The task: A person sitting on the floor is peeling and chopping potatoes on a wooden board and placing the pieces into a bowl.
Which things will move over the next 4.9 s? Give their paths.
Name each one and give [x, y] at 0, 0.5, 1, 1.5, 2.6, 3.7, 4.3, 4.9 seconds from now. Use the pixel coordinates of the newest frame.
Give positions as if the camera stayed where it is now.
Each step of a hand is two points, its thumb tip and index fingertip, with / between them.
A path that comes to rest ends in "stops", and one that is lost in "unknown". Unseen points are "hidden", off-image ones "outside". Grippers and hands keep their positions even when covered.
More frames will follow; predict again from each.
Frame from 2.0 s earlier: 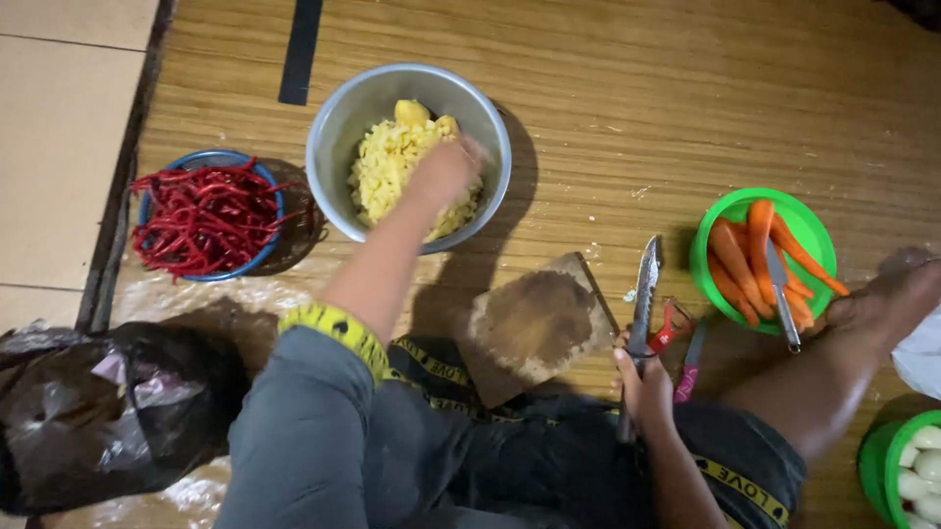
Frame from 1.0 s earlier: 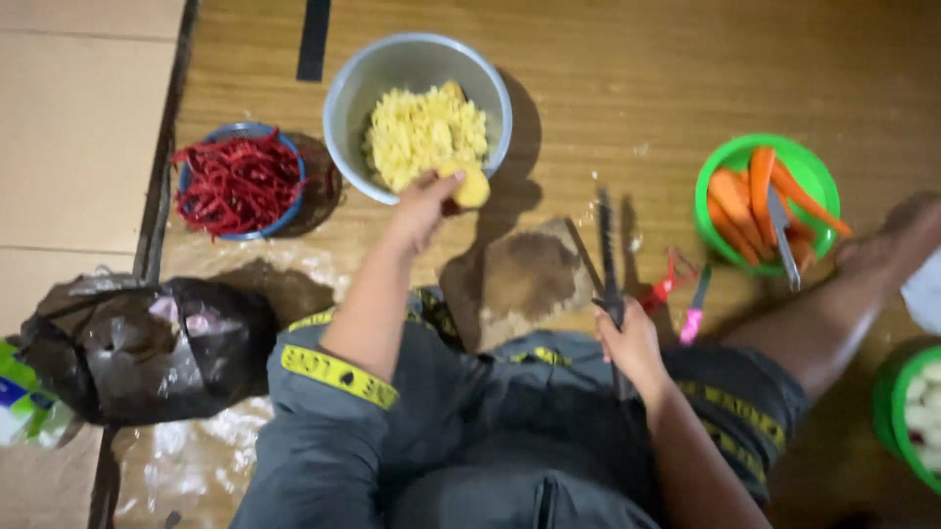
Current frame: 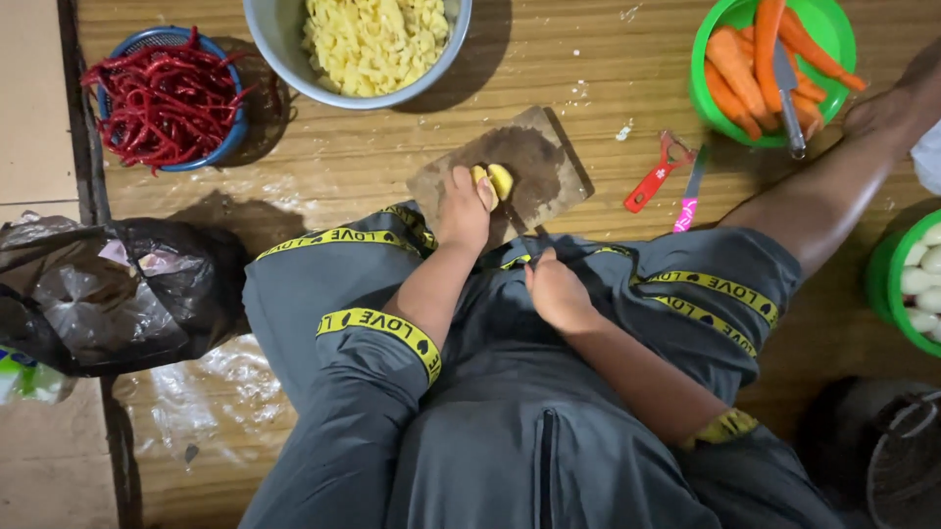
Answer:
black-handled kitchen knife: [515, 223] [511, 219] [510, 224] [510, 219] [537, 106] [519, 220] [518, 215] [526, 217]
stack of potato slices: hidden [511, 173] [511, 173] [511, 173] [529, 164] [533, 156] stops
left hand: [483, 180]/[468, 181] [480, 176]/[468, 180] [476, 187]/[464, 182] [478, 172]/[468, 177] [489, 206]/[498, 177] [493, 187]/[479, 178] stops
right hand: [529, 269]/[550, 265] [530, 274]/[554, 264] [528, 270]/[551, 264] [525, 270]/[549, 259] [534, 181]/[560, 154] [537, 272]/[558, 269] [538, 266]/[559, 267] [532, 256]/[554, 262]

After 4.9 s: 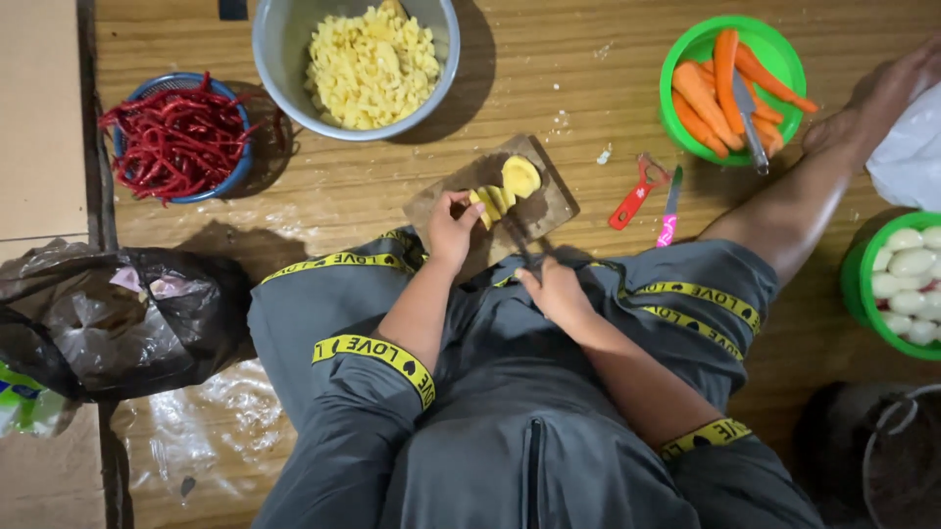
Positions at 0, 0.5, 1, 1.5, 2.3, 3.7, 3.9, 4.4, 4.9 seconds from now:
black-handled kitchen knife: [515, 238] [509, 175] [461, 173] [466, 161] [492, 247] [497, 253] [523, 228] [498, 255] [496, 251]
small peeled potato: [488, 203] [477, 213] [464, 223] [469, 224] [467, 226] [469, 224] [477, 233] [465, 226] [465, 223]
left hand: [485, 207]/[470, 199] [492, 218]/[477, 203] [451, 230]/[450, 211] [461, 232]/[459, 207] [462, 234]/[449, 217] [458, 233]/[447, 216] [459, 231]/[483, 214] [462, 243]/[446, 216] [457, 242]/[448, 221]
right hand: [521, 274]/[543, 280] [494, 245]/[504, 237] [478, 231]/[497, 210] [473, 229]/[489, 223] [517, 292]/[539, 284] [516, 290]/[537, 283] [530, 279]/[551, 268] [523, 303]/[543, 290] [521, 298]/[542, 290]

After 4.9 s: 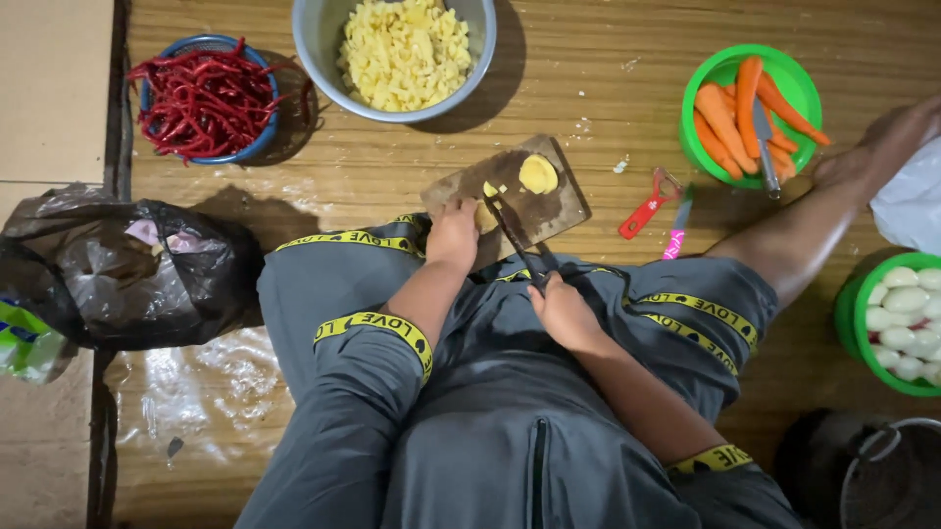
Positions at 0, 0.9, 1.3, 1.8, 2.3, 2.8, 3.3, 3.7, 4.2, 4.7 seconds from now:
black-handled kitchen knife: [513, 242] [504, 240] [496, 237] [497, 242] [579, 210] [613, 196] [604, 206] [515, 240] [516, 230] [506, 242]
small peeled potato: [485, 212] [486, 208] [482, 202] [484, 202] [505, 201] [513, 193] stops
stack of potato slices: [538, 173] [538, 173] [538, 173] [538, 173] [538, 173] [554, 181] [558, 151] [480, 238] [476, 220] [475, 222]
left hand: [476, 229]/[469, 208] [476, 230]/[464, 206] [472, 218]/[463, 211] [468, 219]/[462, 216] [502, 234]/[488, 198] [530, 200]/[548, 172] [532, 182]/[541, 145] [474, 259]/[472, 226] [476, 216]/[470, 196] [472, 229]/[468, 204]
right hand: [534, 292]/[555, 287] [527, 290]/[545, 288] [520, 285]/[539, 285] [521, 285]/[535, 294] [584, 260]/[595, 272] [609, 243]/[618, 256] [602, 253]/[609, 270] [528, 281]/[547, 285] [529, 273]/[550, 279] [529, 285]/[548, 284]

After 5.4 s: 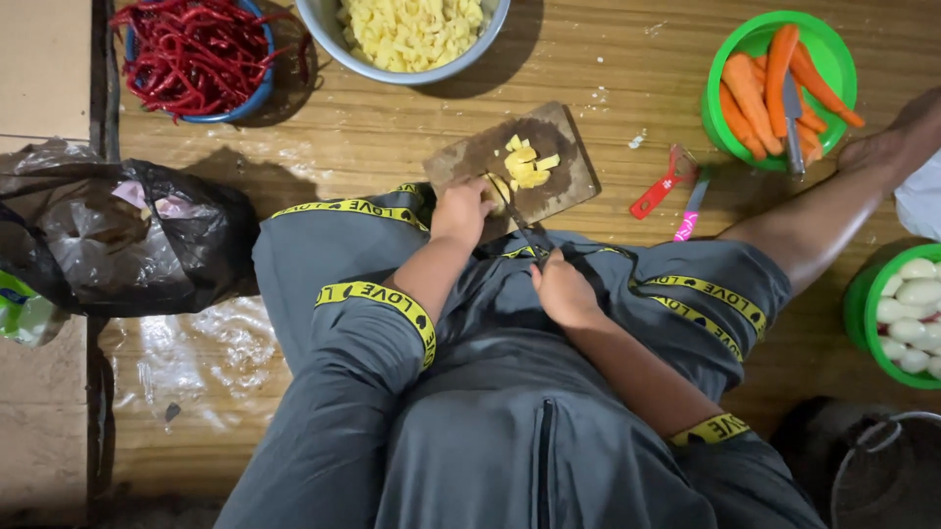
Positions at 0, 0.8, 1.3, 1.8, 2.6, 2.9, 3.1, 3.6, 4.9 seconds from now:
black-handled kitchen knife: [519, 222] [509, 233] [509, 234] [542, 218] [524, 235] [515, 229] [516, 233] [512, 231] [524, 221]
stack of potato slices: [496, 191] [487, 203] [489, 200] [482, 216] [493, 206] [492, 192] [494, 196] [493, 191] [484, 199]
left hand: [494, 204]/[487, 194] [475, 215]/[472, 213] [472, 208]/[469, 210] [472, 237]/[481, 198] [486, 216]/[480, 195] [485, 212]/[475, 195] [478, 212]/[472, 198] [480, 209]/[469, 197] [443, 194]/[407, 174]
right hand: [535, 268]/[555, 264] [528, 280]/[549, 275] [530, 281]/[552, 273] [552, 271]/[573, 266] [542, 285]/[562, 282] [540, 278]/[558, 271] [537, 283]/[556, 278] [529, 276]/[550, 270] [547, 273]/[565, 283]

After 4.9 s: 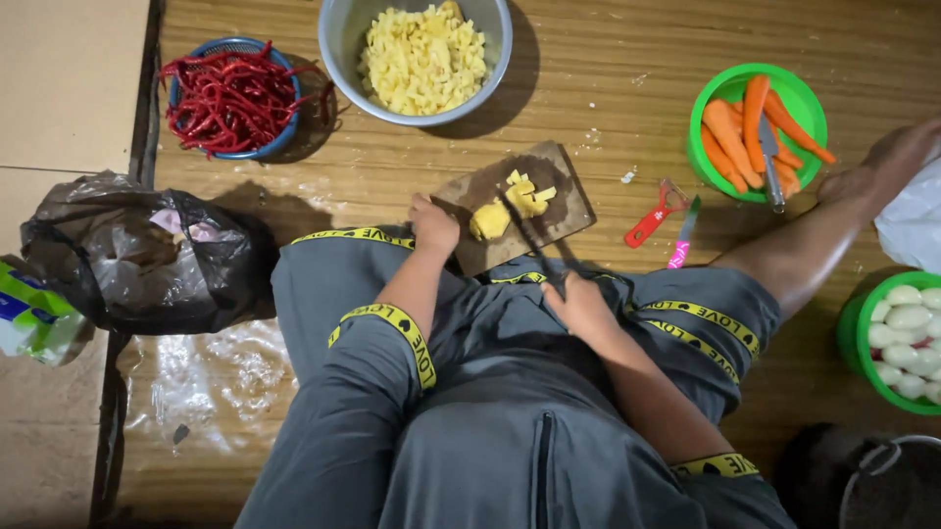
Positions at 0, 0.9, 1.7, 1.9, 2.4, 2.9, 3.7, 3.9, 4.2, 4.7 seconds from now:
black-handled kitchen knife: [526, 238] [662, 212] [413, 86] [433, 86] [432, 85] [428, 107] [605, 201] [644, 204] [628, 205] [639, 200]
wooden cutting board: [512, 207] [549, 187] [287, 3] [287, 4] outside outside [437, 96] [508, 186] [517, 204] [532, 196]
small peeled potato: [526, 195] [567, 166] hidden hidden hidden hidden hidden hidden hidden hidden
stack of potato slices: [490, 220] [530, 202] hidden hidden hidden hidden hidden hidden hidden hidden
left hand: [451, 215]/[418, 197] [495, 191]/[484, 184] [323, 71]/[268, 75] [327, 73]/[265, 73] [322, 69]/[251, 62] [320, 72]/[246, 65] [379, 87]/[341, 94] [469, 157]/[444, 152] [461, 191]/[444, 186] [441, 36]/[429, 27]
right hand: [548, 287]/[565, 297] [646, 255]/[647, 273] [436, 128]/[453, 138] [438, 115]/[450, 138] [433, 104]/[442, 133] [440, 147]/[446, 177] [606, 224]/[601, 250] [640, 229]/[629, 255] [626, 233]/[616, 259] [630, 241]/[614, 252]

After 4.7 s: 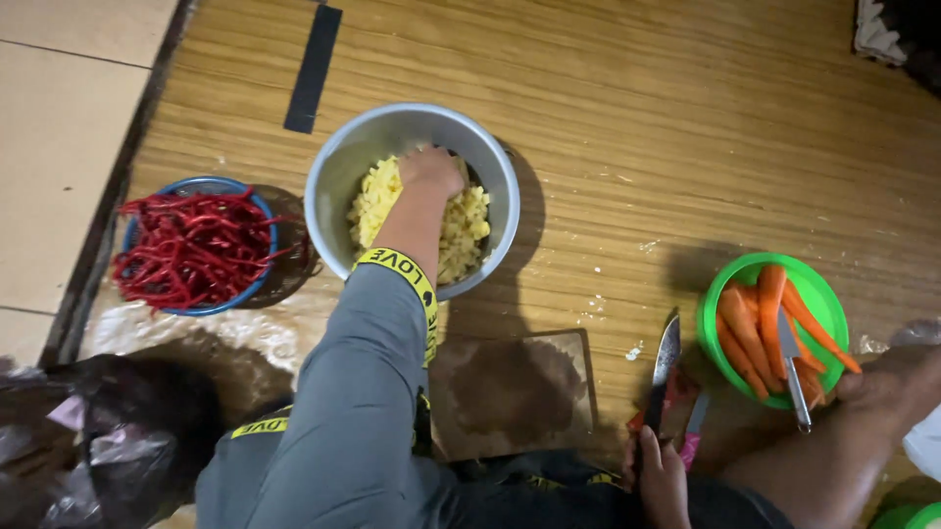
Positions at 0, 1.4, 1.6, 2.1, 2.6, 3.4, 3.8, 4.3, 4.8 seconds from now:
black-handled kitchen knife: [660, 382] [623, 384] [623, 386] [621, 404] [660, 377] [560, 424] [547, 402] [539, 388] [545, 400]
large peeled potato: hidden [468, 184] [454, 170] [410, 184] [452, 253] [528, 363] [527, 356] [529, 353] [521, 351]
left hand: [451, 177]/[438, 163] [473, 199]/[451, 175] [444, 189]/[448, 152] [414, 197]/[405, 167] [443, 219]/[427, 216] [541, 364]/[516, 336] [535, 355]/[513, 333] [532, 354]/[509, 339] [527, 352]/[507, 336]
right hand: [649, 432]/[629, 439] [616, 431]/[612, 435] [617, 435]/[615, 448] [617, 460]/[619, 457] [642, 435]/[642, 437] [558, 466]/[574, 466] [556, 472]/[579, 456] [536, 434]/[553, 427] [559, 476]/[581, 456]

